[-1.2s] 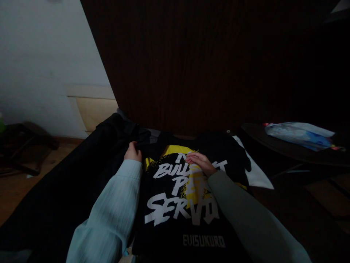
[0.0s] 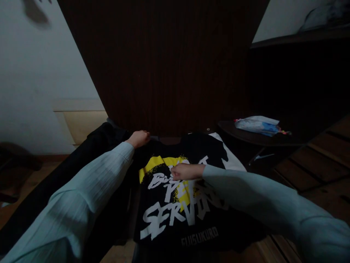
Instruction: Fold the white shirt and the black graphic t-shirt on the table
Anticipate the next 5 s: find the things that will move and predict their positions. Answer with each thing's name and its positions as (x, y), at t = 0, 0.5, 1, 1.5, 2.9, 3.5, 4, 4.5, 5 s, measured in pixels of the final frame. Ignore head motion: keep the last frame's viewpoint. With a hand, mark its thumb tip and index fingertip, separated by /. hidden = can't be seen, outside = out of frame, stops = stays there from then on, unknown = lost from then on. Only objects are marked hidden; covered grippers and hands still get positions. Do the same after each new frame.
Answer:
black graphic t-shirt: (179, 192) (180, 193) (181, 188) (180, 186) (179, 182) (178, 184) stops
left hand: (151, 139)/(149, 139) (155, 146)/(153, 146) (152, 148)/(154, 144) (148, 141)/(143, 139) (139, 121)/(136, 122) (138, 122)/(139, 122) (138, 128)/(143, 128) (148, 125)/(147, 126) (146, 125)/(147, 125)
right hand: (174, 176)/(176, 176) (191, 136)/(189, 136) (200, 125)/(201, 124) (209, 125)/(209, 125) (205, 127)/(206, 131) (205, 125)/(207, 125) (208, 126)/(202, 125) (198, 123)/(198, 125) (199, 123)/(198, 123)

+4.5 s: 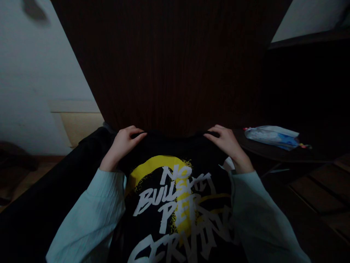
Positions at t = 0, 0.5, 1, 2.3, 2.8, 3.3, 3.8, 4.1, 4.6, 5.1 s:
black graphic t-shirt: (179, 212) (179, 212) (179, 211) (179, 212) (178, 212) (178, 212) (179, 212) (178, 214) (173, 252) hidden
left hand: (146, 134)/(146, 135) (144, 134)/(145, 133) (139, 132)/(140, 131) (139, 133)/(140, 132) (139, 133)/(139, 132) (139, 134)/(138, 133) (145, 137)/(144, 137) (129, 121)/(127, 120) (123, 118)/(121, 118) (68, 100)/(75, 109)
right hand: (205, 134)/(205, 135) (207, 133)/(204, 134) (209, 144)/(211, 144) (197, 139)/(204, 148) (196, 144)/(199, 144) (200, 138)/(201, 139) (209, 129)/(208, 131) (217, 122)/(216, 125) (225, 124)/(226, 130) outside

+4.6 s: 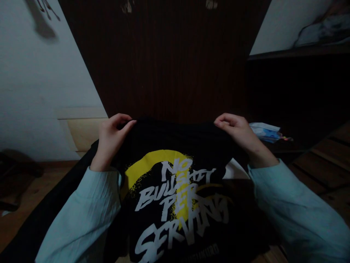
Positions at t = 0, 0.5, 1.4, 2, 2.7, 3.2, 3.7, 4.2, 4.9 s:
black graphic t-shirt: (178, 205) hidden hidden hidden (180, 254) (180, 199) (178, 202) stops
left hand: (135, 122)/(133, 122) (116, 114)/(113, 118) unknown
right hand: (213, 123)/(215, 127) (303, 99)/(296, 103) unknown

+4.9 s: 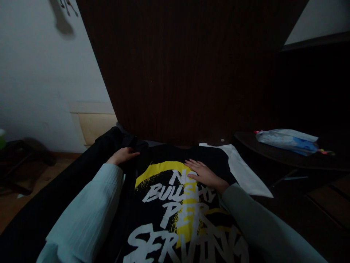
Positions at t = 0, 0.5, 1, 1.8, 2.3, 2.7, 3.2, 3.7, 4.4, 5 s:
left hand: (141, 154)/(137, 154) (144, 151)/(140, 152) (139, 149)/(136, 146) (151, 153)/(153, 151) (128, 145)/(125, 145) (139, 150)/(139, 146) (147, 154)/(151, 148) (147, 167)/(145, 167) (150, 178)/(145, 182) (160, 196)/(156, 185)
right hand: (188, 175)/(184, 164) (187, 175)/(184, 164) (187, 175)/(184, 164) (187, 175)/(185, 163) (187, 175)/(185, 164) (184, 170)/(181, 162) (150, 149)/(153, 151) (162, 134)/(164, 136) (160, 150)/(163, 152) (167, 162)/(169, 159)

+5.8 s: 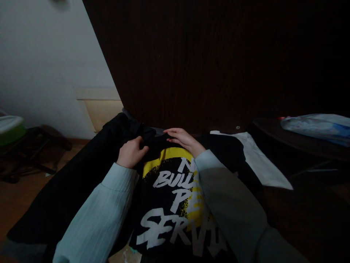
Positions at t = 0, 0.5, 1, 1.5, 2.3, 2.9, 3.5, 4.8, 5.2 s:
black graphic t-shirt: (190, 199) (190, 199) (193, 202) (193, 201) (197, 192) (197, 190) (197, 195) (195, 197) (194, 199)
left hand: (146, 148)/(143, 145) (144, 139)/(145, 139) (140, 142)/(139, 144) (141, 141)/(138, 140) (134, 145)/(131, 144) (131, 143)/(127, 140) (136, 141)/(133, 141) (135, 141)/(134, 141) (137, 135)/(138, 137)
right hand: (168, 134)/(164, 132) (157, 141)/(153, 131) (235, 136)/(233, 137) (234, 150)/(237, 154) unknown

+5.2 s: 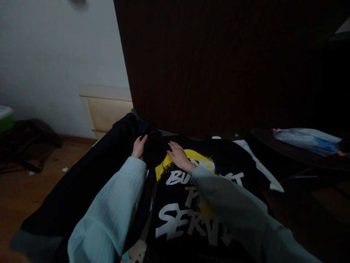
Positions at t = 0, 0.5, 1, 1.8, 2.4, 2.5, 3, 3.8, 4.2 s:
left hand: (149, 135)/(147, 137) (176, 150)/(180, 142) (176, 174)/(179, 170) (174, 174)/(172, 169) (181, 169)/(177, 171) (179, 162)/(179, 163) (179, 164)/(175, 153) (173, 143)/(170, 139) (169, 140)/(168, 136)
right hand: (167, 151)/(167, 145) (189, 143)/(179, 142) (187, 146)/(185, 141) (193, 156)/(191, 157) (194, 159)/(195, 159) (192, 154)/(194, 154) (184, 151)/(188, 151) (186, 148)/(187, 150) (187, 146)/(188, 149)

